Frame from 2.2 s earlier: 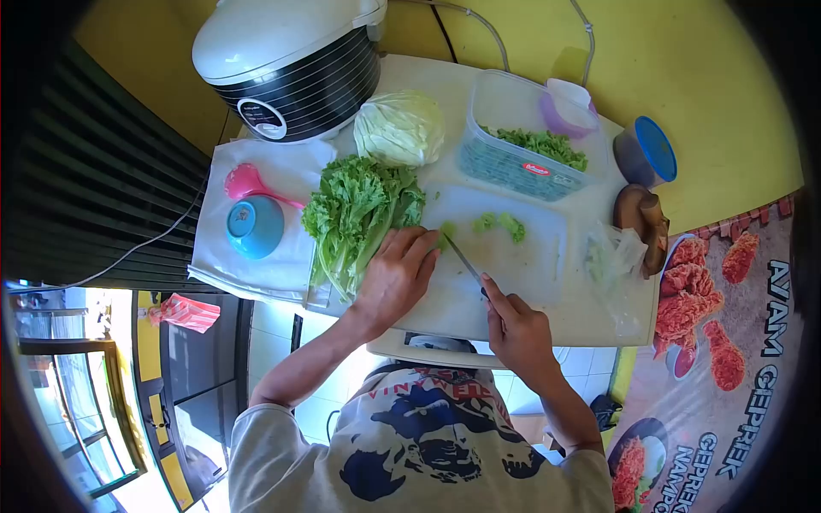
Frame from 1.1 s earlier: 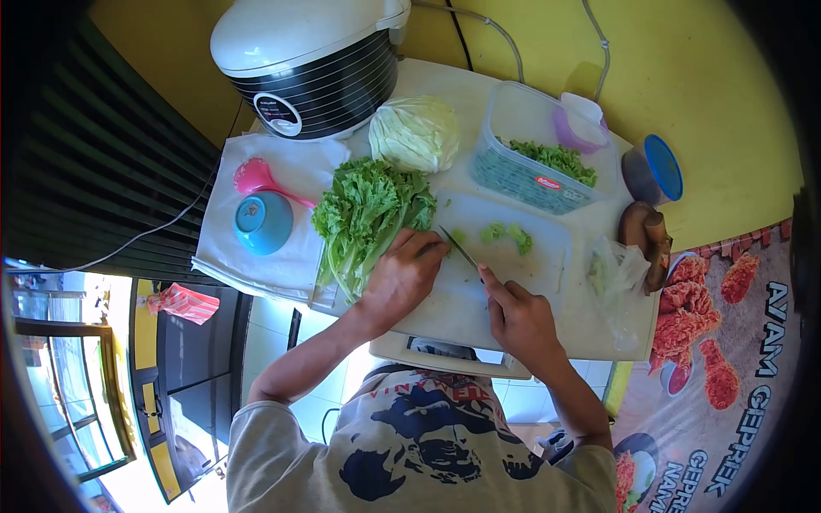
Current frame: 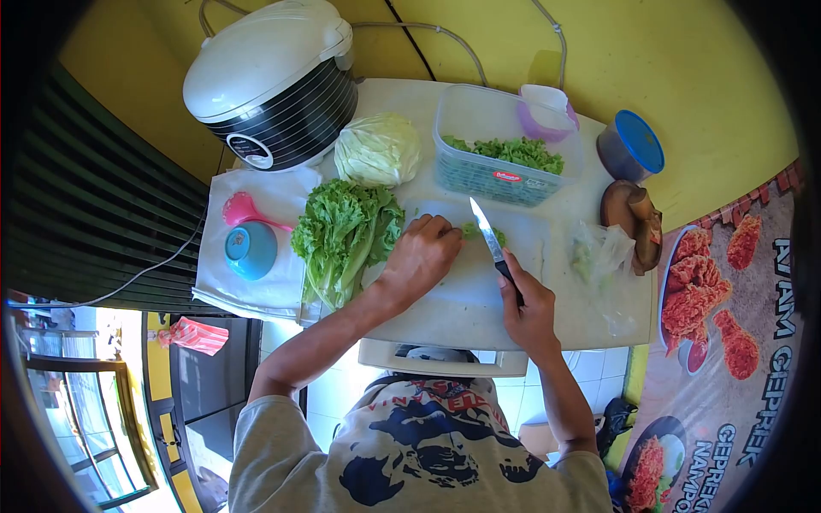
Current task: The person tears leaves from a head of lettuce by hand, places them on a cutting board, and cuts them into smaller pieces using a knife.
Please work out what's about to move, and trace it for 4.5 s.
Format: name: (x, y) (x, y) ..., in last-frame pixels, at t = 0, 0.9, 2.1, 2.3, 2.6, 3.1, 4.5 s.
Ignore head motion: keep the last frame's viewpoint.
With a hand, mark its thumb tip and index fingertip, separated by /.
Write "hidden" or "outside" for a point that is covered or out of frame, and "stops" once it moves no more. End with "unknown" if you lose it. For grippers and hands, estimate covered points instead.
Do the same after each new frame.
black-handled knife: (495, 249) (509, 247) (527, 243) (518, 243) (492, 240) (487, 225) (464, 274)
small lettuce piece: (499, 240) (499, 240) (499, 240) (481, 237) (475, 258) (476, 253) (447, 247)
chopped lettuce leaf bits: (468, 231) (479, 152) hidden hidden hidden hidden hidden
left hand: (456, 243)/(458, 233) (479, 165)/(479, 149) (479, 233)/(482, 218) (479, 240)/(479, 230) (467, 235)/(475, 247) (464, 262)/(469, 252) (429, 269)/(441, 253)
right hand: (502, 282)/(504, 248) (512, 280)/(517, 251) (522, 276)/(529, 255) (508, 275)/(522, 256) (470, 269)/(490, 250) (472, 257)/(476, 262) (478, 325)/(474, 283)

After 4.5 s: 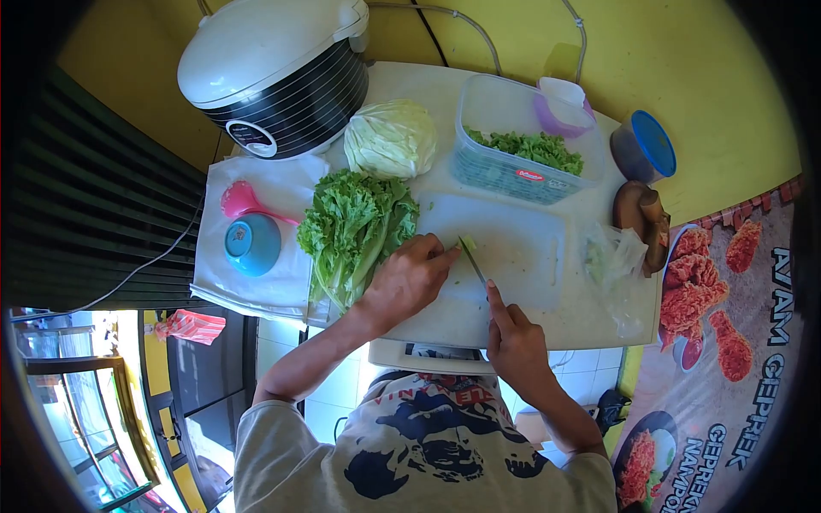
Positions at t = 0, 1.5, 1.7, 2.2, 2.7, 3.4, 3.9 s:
black-handled knife: (480, 273) (469, 271) (467, 270) (462, 287) (451, 276) (510, 254) (514, 247)
small lettuce piece: (463, 245) (442, 253) (441, 254) (437, 260) (436, 261) hidden hidden
left hand: (444, 267)/(458, 252) (430, 271)/(437, 260) (429, 274)/(437, 261) (428, 284)/(433, 263) (425, 286)/(434, 269) (436, 258)/(438, 243) (469, 255)/(479, 231)
right hand: (492, 325)/(490, 283) (493, 314)/(480, 277) (493, 310)/(480, 274) (485, 333)/(478, 295) (472, 324)/(462, 282) (517, 297)/(521, 257) (525, 283)/(524, 247)

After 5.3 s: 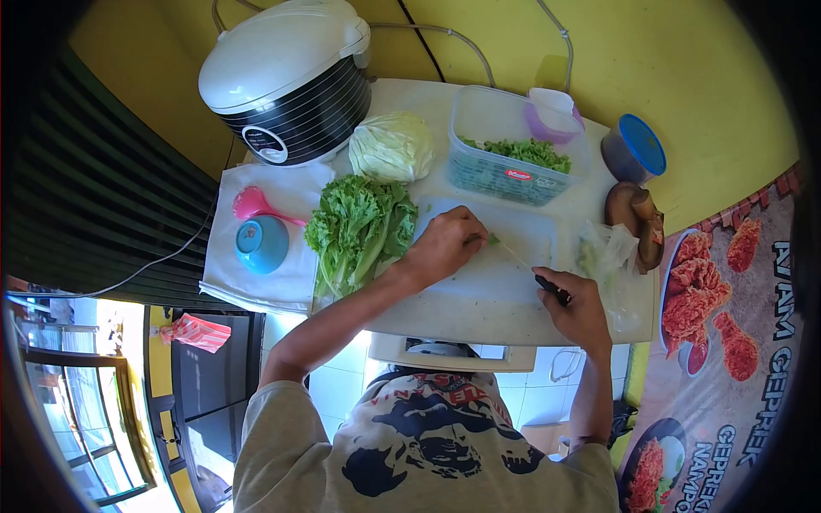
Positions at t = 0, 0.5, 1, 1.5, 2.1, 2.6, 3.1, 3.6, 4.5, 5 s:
black-handled knife: (527, 267) (528, 261) (531, 262) (527, 259) (529, 258) (526, 256) (546, 252) (527, 241) (533, 225) (530, 231)
long green lettuce leaf: hidden hidden (400, 226) (400, 226) (400, 226) (392, 225) (458, 271) (476, 275) stops
left hand: (481, 244)/(487, 234) (483, 245)/(490, 210) (485, 236)/(485, 226) (497, 143)/(505, 128) (390, 229)/(387, 212) (371, 252)/(370, 230) (439, 244)/(433, 231) (487, 275)/(486, 247) (475, 265)/(467, 261) (479, 277)/(474, 256)
right hand: (545, 294)/(538, 269) (542, 291)/(535, 266) (544, 292)/(541, 266) (539, 288)/(537, 263) (533, 285)/(536, 266) (532, 281)/(536, 263) (509, 292)/(526, 261) (498, 270)/(500, 270) (497, 267)/(504, 253) (498, 273)/(504, 263)

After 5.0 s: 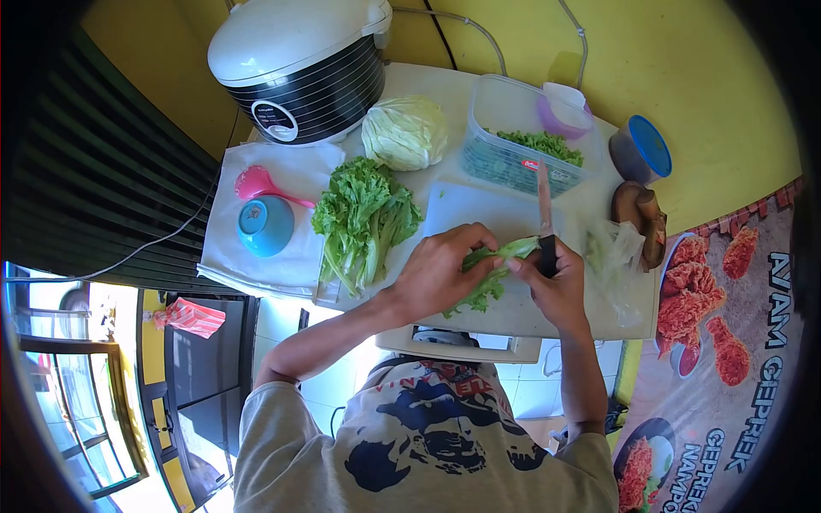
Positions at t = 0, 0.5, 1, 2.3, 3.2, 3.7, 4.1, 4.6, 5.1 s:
black-handled knife: (545, 222) (524, 215) (512, 212) (518, 259) (506, 249) (514, 259) (517, 257) (508, 261) (505, 254)
long green lettuce leaf: (489, 267) (473, 257) (471, 252) stops
left hand: (494, 265)/(490, 244) (483, 250)/(485, 224) (468, 246)/(477, 238) (463, 260)/(483, 239) (462, 261)/(481, 237) (464, 258)/(481, 237) (479, 248)/(483, 229) (472, 267)/(478, 235) (470, 265)/(480, 235)
right hand: (512, 262)/(517, 252) (505, 252)/(505, 244) (501, 247)/(503, 242) (533, 298)/(530, 264) (526, 296)/(518, 255) (533, 300)/(527, 263) (529, 300)/(529, 263) (523, 304)/(519, 269) (522, 298)/(516, 258)

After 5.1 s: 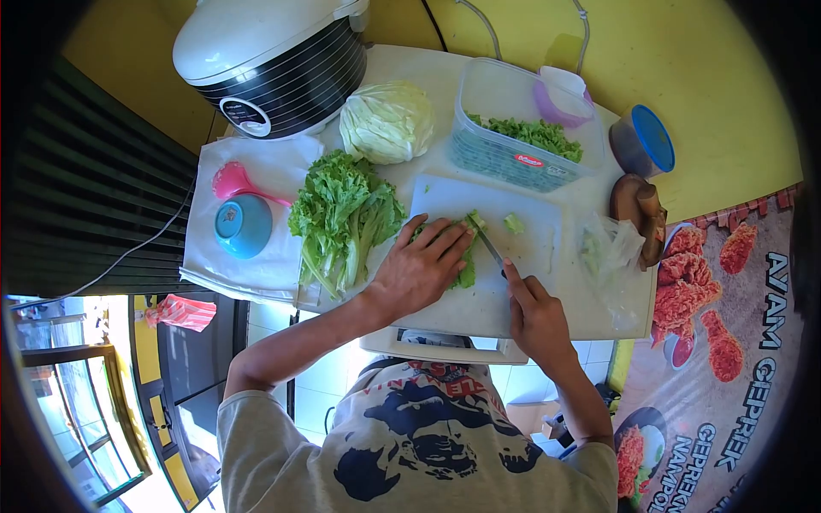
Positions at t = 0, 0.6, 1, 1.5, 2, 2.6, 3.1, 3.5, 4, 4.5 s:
black-handled knife: (495, 254) (501, 263) (504, 259) (489, 265) (478, 251) (500, 262) (475, 269) (470, 262) (472, 263) (477, 269)
left hand: (457, 265)/(468, 234) (452, 266)/(468, 235) (459, 270)/(465, 241) (450, 272)/(460, 245) (441, 270)/(458, 243) (445, 269)/(455, 248) (444, 278)/(448, 257) stops
right hand: (512, 299)/(506, 259) (520, 306)/(514, 269) (520, 305)/(516, 267) (506, 313)/(502, 275) (498, 301)/(491, 260) (514, 309)/(512, 271) (491, 318)/(488, 280) (487, 313)/(482, 272) (489, 315)/(482, 273) (501, 319)/(492, 281)

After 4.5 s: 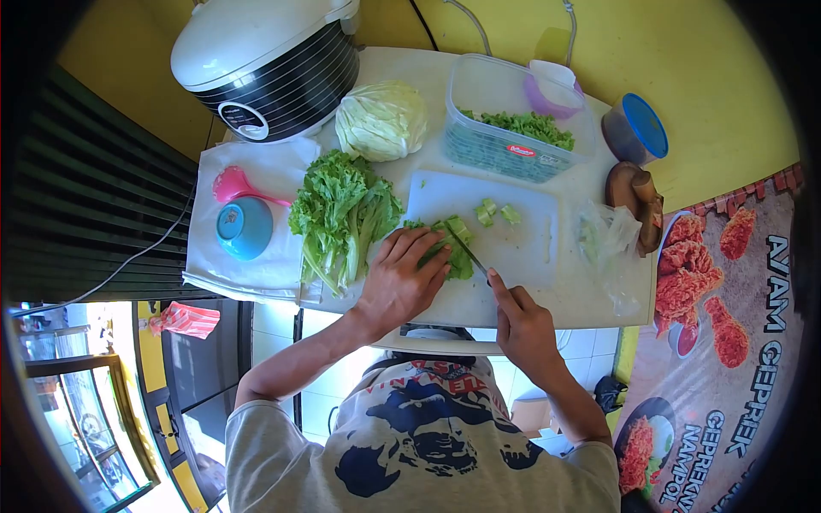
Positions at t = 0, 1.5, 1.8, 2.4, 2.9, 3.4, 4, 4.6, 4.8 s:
black-handled knife: (476, 260) (635, 239) (529, 230) (474, 203) (486, 188) (608, 123) (501, 237) (492, 255) (488, 251)
long green lettuce leaf: (453, 251) (448, 237) (449, 236) (454, 239) (458, 239) (461, 235) (460, 236) (459, 238) (456, 241)
chopped lettuce stem pieces: (496, 213) (496, 213) (496, 213) (477, 225) (485, 216) (571, 141) hidden hidden hidden
left hand: (441, 270)/(446, 251) (434, 246)/(449, 217) (436, 246)/(442, 203) (459, 242)/(456, 207) (451, 228)/(464, 199) (457, 230)/(463, 215) (452, 220)/(455, 213) (459, 233)/(462, 213) (452, 232)/(458, 219)
right hand: (502, 309)/(491, 271) (635, 262)/(643, 246) (530, 250)/(539, 220) (479, 234)/(485, 208) (492, 218)/(498, 211) (569, 145)/(574, 143) (508, 270)/(510, 237) (506, 300)/(503, 258) (503, 302)/(501, 257)

